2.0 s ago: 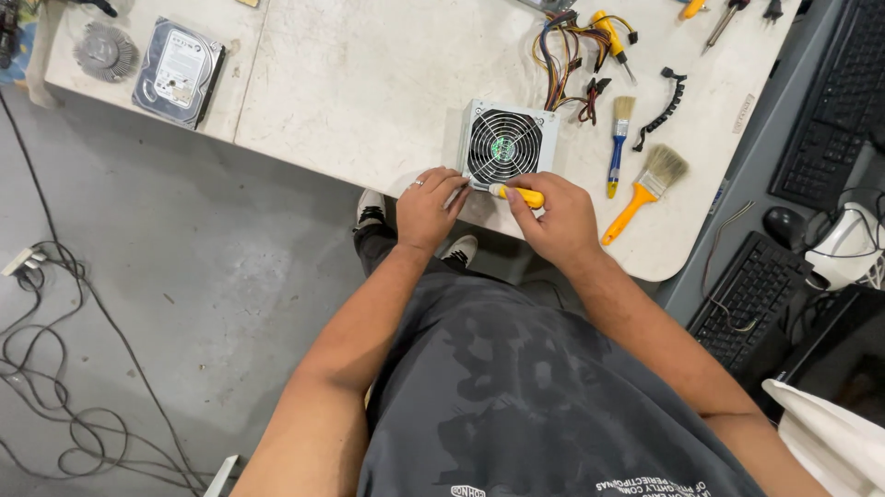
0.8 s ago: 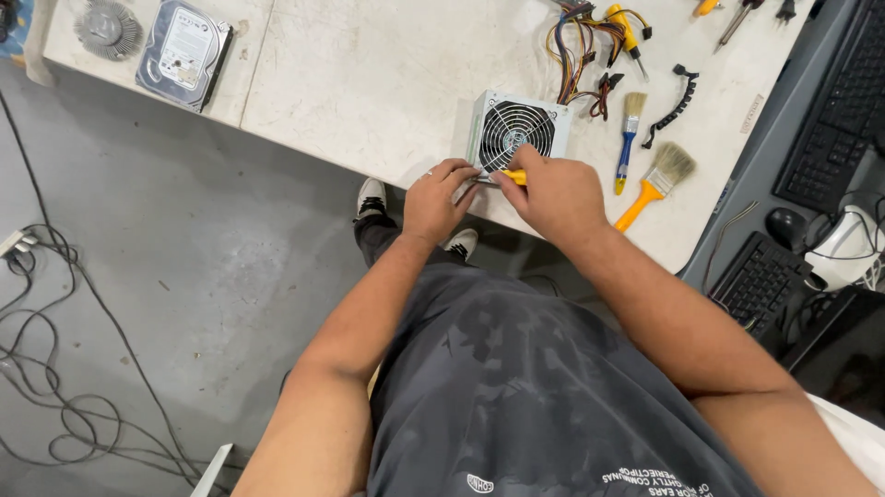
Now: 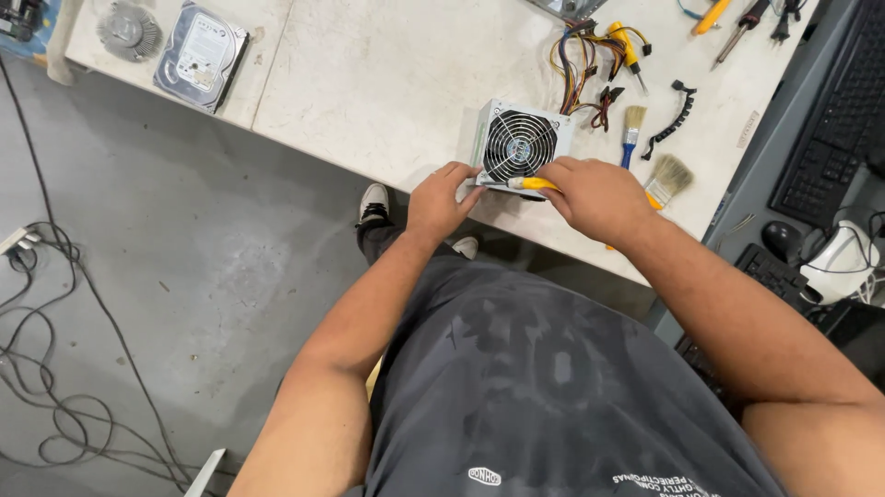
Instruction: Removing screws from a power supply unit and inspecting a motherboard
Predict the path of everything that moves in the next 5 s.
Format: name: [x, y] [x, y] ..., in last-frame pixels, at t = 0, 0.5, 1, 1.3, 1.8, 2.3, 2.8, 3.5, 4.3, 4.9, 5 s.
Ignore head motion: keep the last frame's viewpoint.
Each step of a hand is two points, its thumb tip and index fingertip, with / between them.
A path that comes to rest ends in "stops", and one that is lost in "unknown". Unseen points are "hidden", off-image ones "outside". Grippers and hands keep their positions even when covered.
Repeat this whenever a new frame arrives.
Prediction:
yellow-handled screwdriver: [523, 184] [518, 180] [533, 176] [513, 180] [491, 181] [492, 179] [494, 177] [504, 174] [511, 173] [508, 184] [520, 173]
left hand: [481, 191]/[480, 174] [482, 192]/[475, 178] [482, 188]/[476, 176] [481, 190]/[476, 178] [482, 191]/[476, 179] [498, 192]/[490, 180] [489, 189]/[492, 176] [496, 189]/[492, 175] [507, 189]/[515, 173] [517, 194]/[518, 185] [511, 187]/[515, 172]
right hand: [546, 192]/[547, 181] [534, 193]/[531, 171] [545, 168]/[545, 165] [531, 188]/[520, 180] [518, 188]/[502, 190] [493, 171]/[523, 180] [489, 184]/[517, 164] [492, 174]/[528, 183] [512, 176]/[528, 169] [516, 180]/[550, 183] [512, 178]/[539, 162]

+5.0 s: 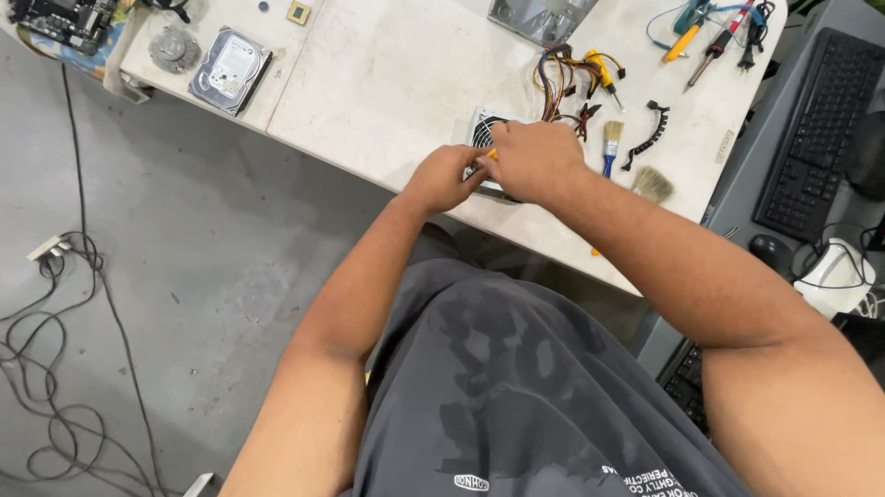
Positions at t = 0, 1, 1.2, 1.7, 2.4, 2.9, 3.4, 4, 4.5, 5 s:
yellow-handled screwdriver: [491, 155] [482, 162] [474, 164] [478, 161] [482, 157] [505, 152] [575, 222] [565, 176] stops
power supply unit with fan and cables: [499, 135] [499, 135] [499, 135] [499, 135] [499, 135] [499, 135] [521, 138] [495, 154] stops
left hand: [487, 174]/[492, 162] [478, 186]/[480, 162] [479, 181]/[481, 161] [478, 175]/[477, 167] [485, 180]/[485, 151] [474, 180]/[497, 107] [478, 169]/[524, 106] [473, 132]/[462, 123] [451, 126]/[450, 142] outside
right hand: [483, 157]/[509, 147] [472, 160]/[501, 168] [469, 165]/[492, 163] [475, 162]/[490, 164] [478, 159]/[490, 156] [503, 149]/[515, 164] [574, 234]/[554, 233] [544, 165]/[554, 151] [529, 138]/[538, 139] [533, 136]/[534, 140]

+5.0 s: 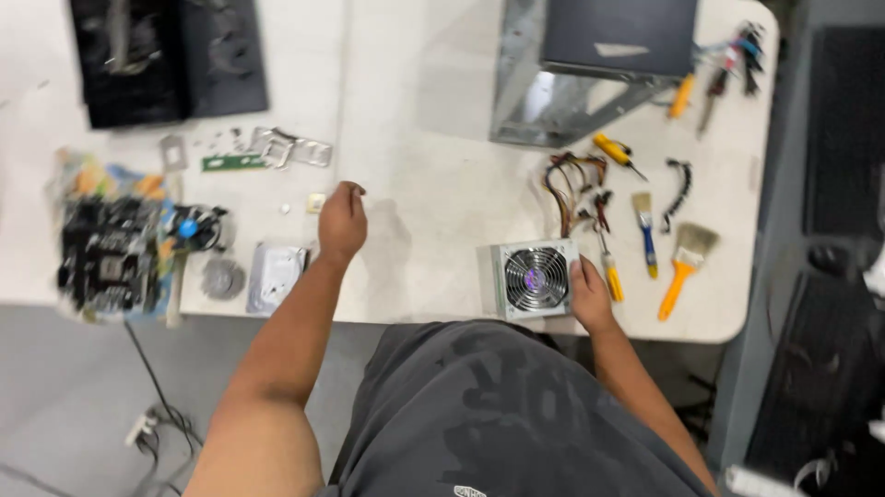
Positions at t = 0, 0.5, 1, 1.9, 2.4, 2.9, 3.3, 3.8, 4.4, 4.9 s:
power supply unit with fan and cables: [535, 279] [544, 286] [550, 291] [546, 300] stops
black motherboard: [109, 255] [109, 255] [109, 255] [109, 255] [117, 270] [106, 260] [61, 298] [358, 269] [446, 268] [487, 269]
floral patterned cloth: [113, 200] [113, 200] [113, 200] [113, 200] [102, 203] [87, 180] [109, 199] [382, 333] [444, 326] [422, 234]
left hand: [354, 191]/[360, 191] [532, 283]/[505, 251] [522, 284]/[509, 260] [159, 341]/[169, 334] [100, 313]/[122, 296] [25, 302]/[56, 288] outside [199, 369]/[229, 347] [400, 230]/[424, 233] [404, 229]/[422, 233]
right hand: [574, 258]/[573, 251] [571, 269]/[576, 260] [580, 250]/[574, 240] [461, 217]/[465, 204] [111, 195]/[98, 160] [93, 203]/[111, 199] [78, 227]/[116, 214] [430, 234]/[435, 228] [527, 241]/[522, 237] [563, 251]/[560, 244]

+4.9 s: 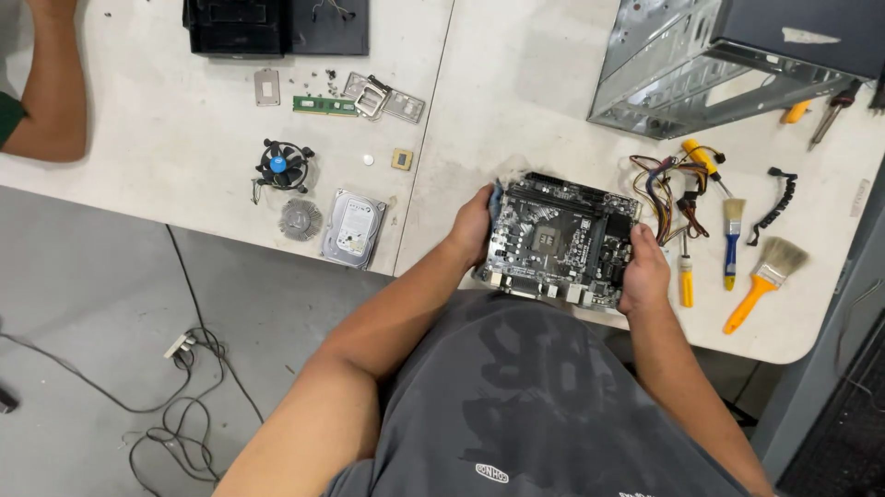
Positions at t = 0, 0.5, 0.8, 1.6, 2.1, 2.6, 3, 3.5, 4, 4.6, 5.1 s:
black motherboard: [560, 242] [554, 238] [557, 238] [548, 226] [540, 227] [542, 230] [548, 227] [549, 234] [548, 236] [525, 234] [516, 246]
floral patterned cloth: [498, 197] [535, 164] [545, 149] [542, 123] [553, 134] [546, 150] [560, 139] [563, 143] [569, 163] [613, 162] [580, 168]
left hand: [494, 187]/[510, 195] [520, 158]/[535, 166] [524, 123]/[535, 120] [527, 72]/[527, 97] [557, 75]/[553, 89] [542, 150]/[545, 140] [536, 113]/[545, 113] [562, 122]/[562, 121] [546, 172]/[550, 165] [645, 161]/[660, 156] [609, 152]/[595, 156]
right hand: [644, 235]/[640, 228] [629, 213]/[633, 208] [638, 208]/[641, 199] [656, 195]/[646, 194] [631, 193]/[638, 183] [648, 203]/[635, 202] [667, 205]/[655, 201] [664, 209]/[661, 205] [666, 210]/[656, 211] [637, 189]/[626, 187] [610, 191]/[596, 193]

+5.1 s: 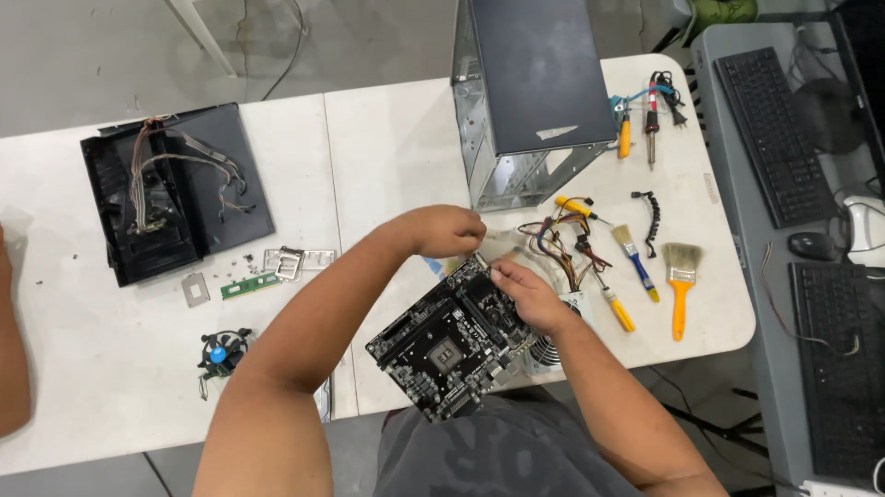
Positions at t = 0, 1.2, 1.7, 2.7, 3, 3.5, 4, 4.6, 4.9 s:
black motherboard: [454, 341] [420, 337] [256, 471] [233, 481] [255, 416] [489, 335] [524, 328] [477, 333] [465, 332]
floral patterned cloth: [477, 255] [439, 247] stops
small metal socket backplate: [195, 289] [195, 289] [195, 289] [183, 297] [263, 292] hidden hidden hidden hidden
left hand: [480, 244]/[474, 249] [343, 343]/[388, 332] outside outside [175, 493]/[237, 425] [411, 340]/[437, 336] [463, 339]/[479, 338] [407, 338]/[446, 340] [386, 343]/[413, 337]
right hand: [497, 272]/[488, 277] [485, 273]/[486, 263] [287, 266]/[291, 249] [185, 306]/[199, 293] [258, 307]/[270, 298] [528, 308]/[495, 311] [574, 290]/[527, 301] [544, 297]/[508, 305] [530, 302]/[498, 310]

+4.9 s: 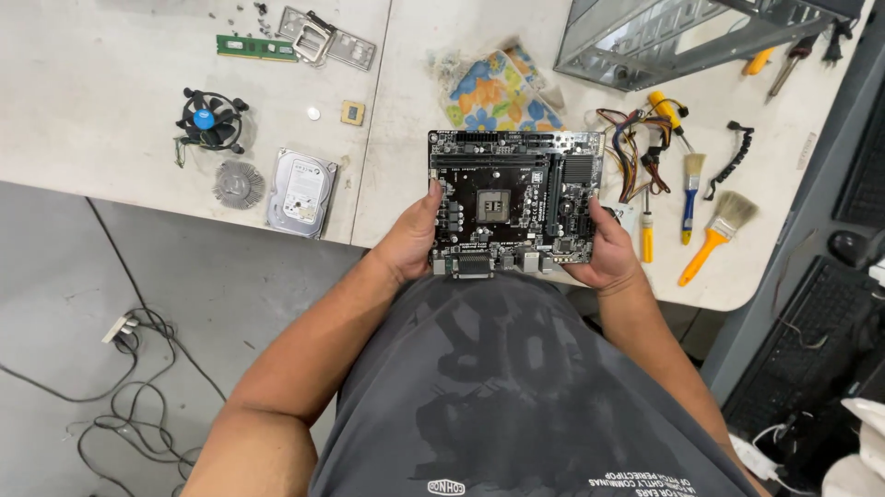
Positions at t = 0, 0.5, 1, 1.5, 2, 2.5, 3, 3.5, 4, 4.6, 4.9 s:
black motherboard: [514, 203] [523, 206] [518, 209] [516, 212] [517, 213] [517, 214] [518, 214] [515, 215] [514, 214] [448, 205] [337, 232]
left hand: [441, 178]/[452, 187] [438, 191]/[451, 203] [429, 198]/[446, 202] [405, 208]/[420, 205] [418, 204]/[426, 200] [426, 189]/[472, 195] [414, 210]/[419, 197] [420, 197]/[463, 201] [410, 210]/[418, 197] [336, 213]/[374, 200] [231, 275]/[277, 255]
right hand: [592, 199]/[551, 194] [607, 207]/[570, 196] [594, 208]/[566, 196] [595, 208]/[563, 201] [594, 210]/[565, 200] [592, 210]/[564, 203] [593, 209]/[567, 201] [590, 212]/[572, 206] [589, 210]/[565, 203] [563, 143]/[514, 162] [424, 148]/[418, 149]

